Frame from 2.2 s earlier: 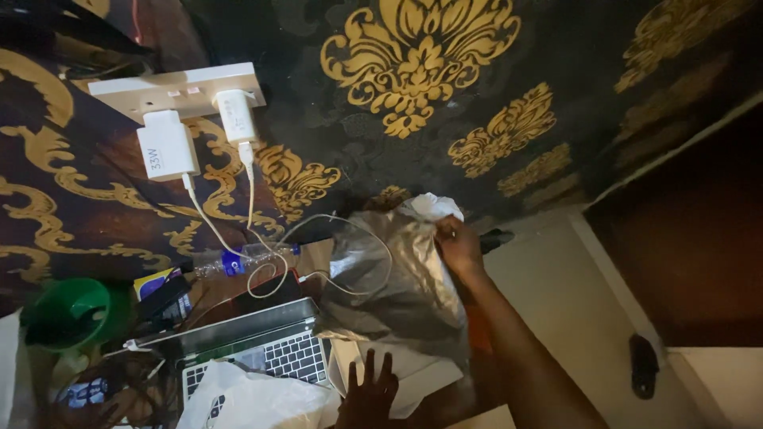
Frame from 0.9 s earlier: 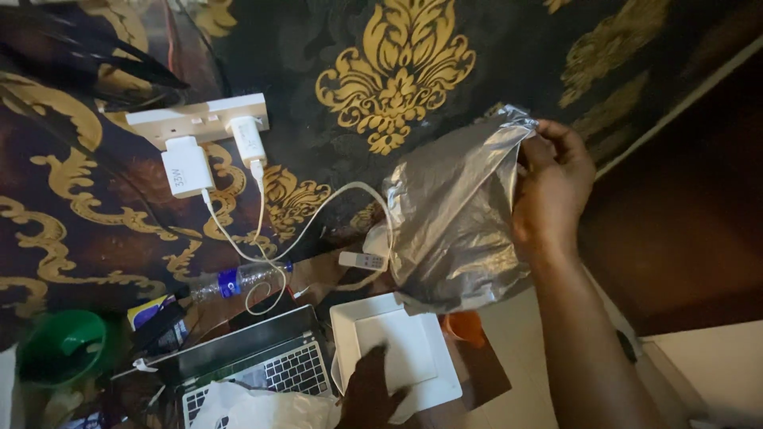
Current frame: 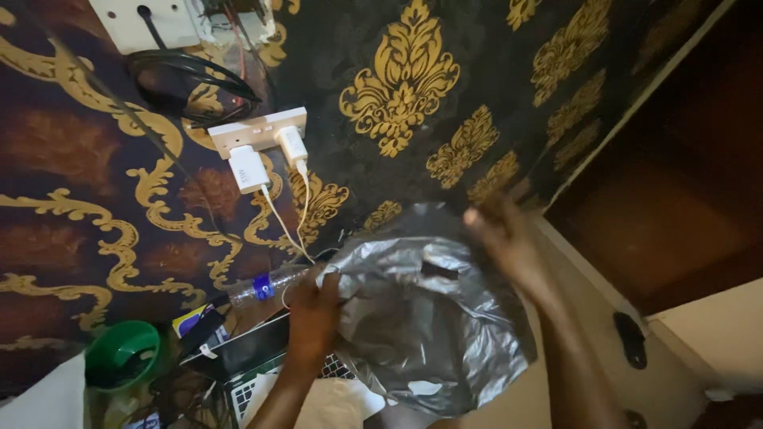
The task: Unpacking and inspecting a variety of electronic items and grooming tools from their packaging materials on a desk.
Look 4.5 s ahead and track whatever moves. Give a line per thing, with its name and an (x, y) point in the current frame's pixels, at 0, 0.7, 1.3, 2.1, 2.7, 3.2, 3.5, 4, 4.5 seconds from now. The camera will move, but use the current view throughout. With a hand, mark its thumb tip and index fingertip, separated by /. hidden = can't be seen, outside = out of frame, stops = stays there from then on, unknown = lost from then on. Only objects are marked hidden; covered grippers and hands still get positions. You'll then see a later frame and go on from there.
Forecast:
silver-gray plastic bag: (429, 312) (361, 319) (368, 329) (291, 399) outside outside outside outside (291, 409)
left hand: (334, 281)/(332, 267) (297, 279)/(282, 275) (279, 316)/(291, 314) (247, 418)/(224, 369) outside/(155, 418) outside unknown
right hand: (469, 218)/(486, 197) (452, 265)/(455, 237) (426, 233)/(422, 211) (341, 304)/(326, 286) (298, 380)/(297, 333) (309, 364)/(310, 335) (330, 351)/(322, 324) (292, 382)/(288, 347) (310, 421)/(296, 410)

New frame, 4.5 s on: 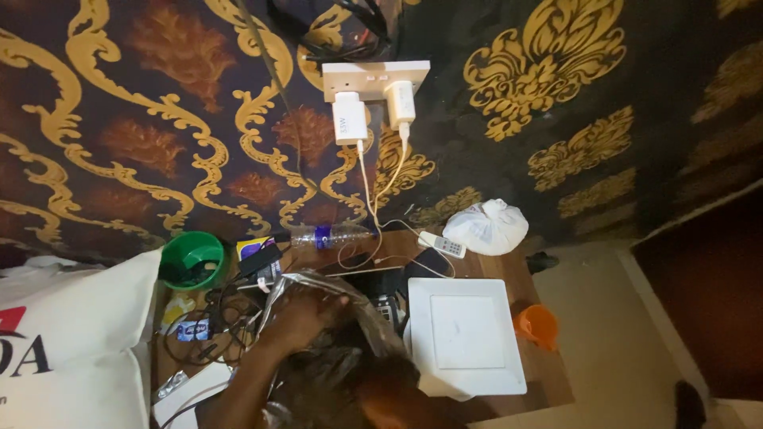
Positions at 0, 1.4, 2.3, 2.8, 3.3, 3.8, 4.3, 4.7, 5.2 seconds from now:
silver-gray plastic bag: (334, 348) (329, 326) (336, 325) (312, 306) (350, 347) (274, 333) (268, 354) (291, 329) (281, 354)
knotted white plastic bundle: (486, 228) (485, 223) (508, 219) (328, 366) (305, 347) hidden hidden hidden hidden
left hand: (344, 298)/(335, 290) (333, 314)/(328, 313) (295, 325)/(299, 315) (289, 333)/(271, 304) (266, 342)/(270, 327) (330, 343)/(335, 320) (340, 342)/(334, 315) (228, 316)/(240, 286) (204, 314)/(221, 292)
right hand: (350, 367)/(339, 351) (487, 232)/(489, 220) (553, 219)/(548, 208) (385, 366)/(376, 350) (336, 333)/(326, 334) (349, 332)/(340, 326) (338, 351)/(331, 344) (327, 333)/(318, 323) (463, 293)/(447, 295)

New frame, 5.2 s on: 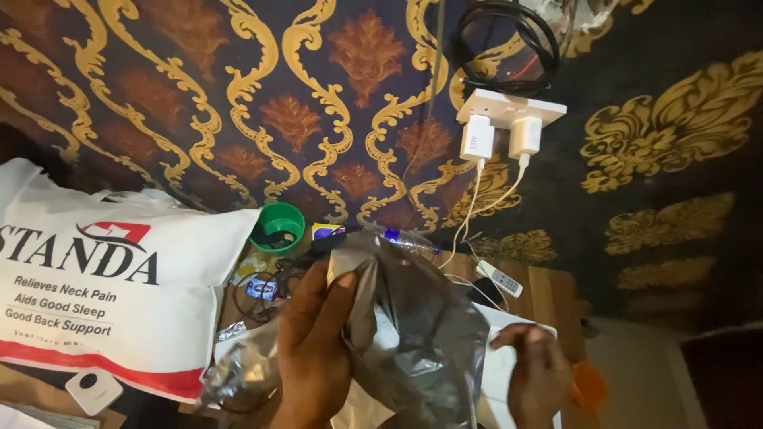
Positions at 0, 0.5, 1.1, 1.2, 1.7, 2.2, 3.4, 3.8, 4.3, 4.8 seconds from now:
silver-gray plastic bag: (399, 334) (424, 312) (399, 287) (388, 281) (397, 267) (347, 285) (369, 287) (368, 298) (361, 293) (338, 309)
left hand: (345, 283)/(357, 269) (375, 252)/(388, 223) (414, 314)/(402, 247) (387, 301)/(390, 237) (380, 324)/(386, 293) (326, 285)/(330, 261) (366, 356)/(342, 251) (365, 370)/(360, 261) (353, 322)/(349, 283) (358, 323)/(334, 293)
right hand: (535, 333)/(515, 333) (476, 383)/(474, 362) (409, 336)/(415, 309) (406, 331)/(414, 301) (376, 301)/(398, 273) (351, 323)/(407, 241) (380, 268)/(379, 262) (379, 270)/(375, 270) (366, 285)/(361, 280) (333, 364)/(335, 271)

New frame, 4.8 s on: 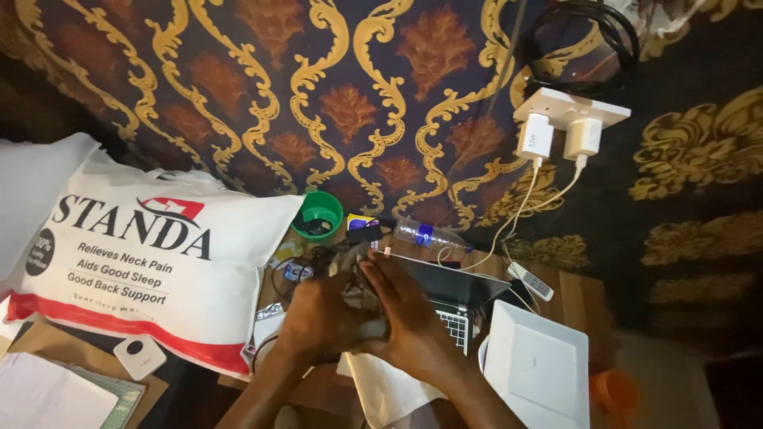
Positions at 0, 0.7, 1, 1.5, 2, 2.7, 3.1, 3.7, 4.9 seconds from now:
silver-gray plastic bag: (364, 298) (376, 320) (370, 324) (377, 327) (358, 327) (374, 323) (375, 308) (387, 304) (374, 301)
left hand: (382, 314)/(360, 282) (383, 336)/(385, 288) (385, 327)/(383, 288) (392, 309)/(380, 287) (365, 287)/(353, 273) (379, 302)/(371, 277) (379, 324)/(383, 284) (336, 268)/(341, 254) (329, 270)/(357, 261)
right hand: (355, 352)/(365, 260) (360, 336)/(387, 282) (362, 347)/(385, 282) (365, 343)/(385, 279) (348, 369)/(373, 277) (354, 347)/(377, 275) (374, 321)/(395, 295) (380, 302)/(402, 275) (417, 266)/(395, 259)

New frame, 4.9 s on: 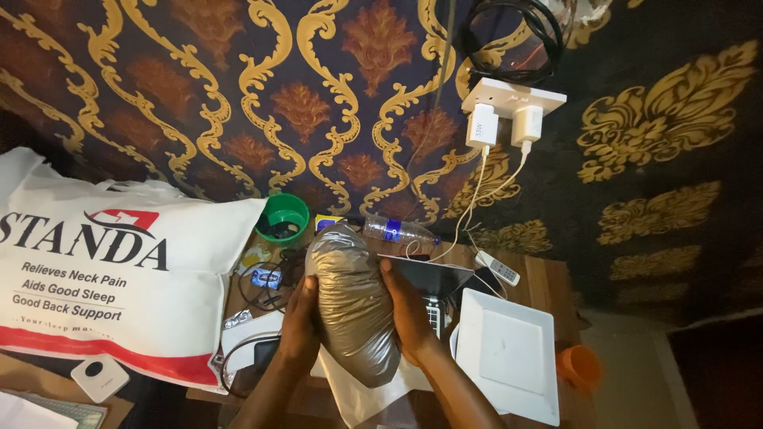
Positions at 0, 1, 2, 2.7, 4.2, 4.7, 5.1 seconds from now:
silver-gray plastic bag: (353, 304) (346, 307) (264, 355) outside outside outside outside
left hand: (305, 278)/(332, 268) (301, 279)/(325, 269) (192, 347)/(229, 326) outside outside outside outside
right hand: (391, 264)/(369, 261) (385, 265)/(355, 270) (299, 286)/(275, 286) (102, 363)/(105, 357) outside/(46, 399) outside/(91, 389) outside/(140, 405)

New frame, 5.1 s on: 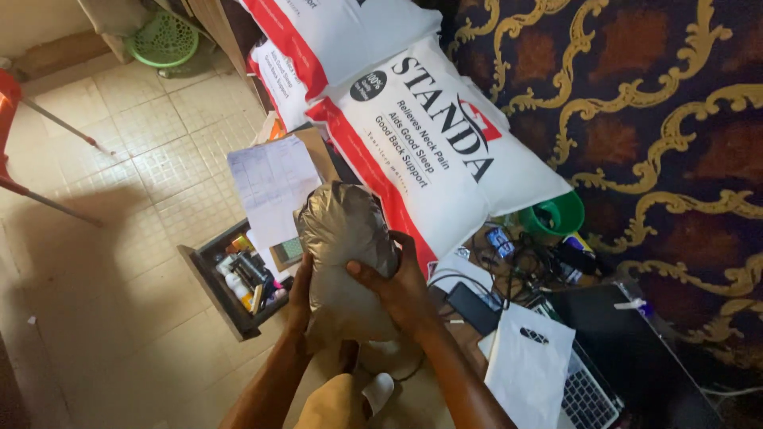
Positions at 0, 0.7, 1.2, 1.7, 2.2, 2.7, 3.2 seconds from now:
silver-gray plastic bag: (346, 262) (307, 255) (245, 213) (241, 182) (232, 139) (177, 111) (64, 120)
left hand: (305, 258)/(342, 253) (273, 238)/(313, 239) (228, 196)/(263, 205) (232, 175)/(253, 180) (225, 136)/(243, 141) (164, 112)/(188, 112) (41, 122)/(54, 140)
right hand: (354, 267)/(386, 234) (307, 257)/(331, 236) (226, 208)/(288, 197) (220, 165)/(277, 157) (214, 117)/(262, 111) (159, 90)/(209, 96) (21, 87)/(81, 82)

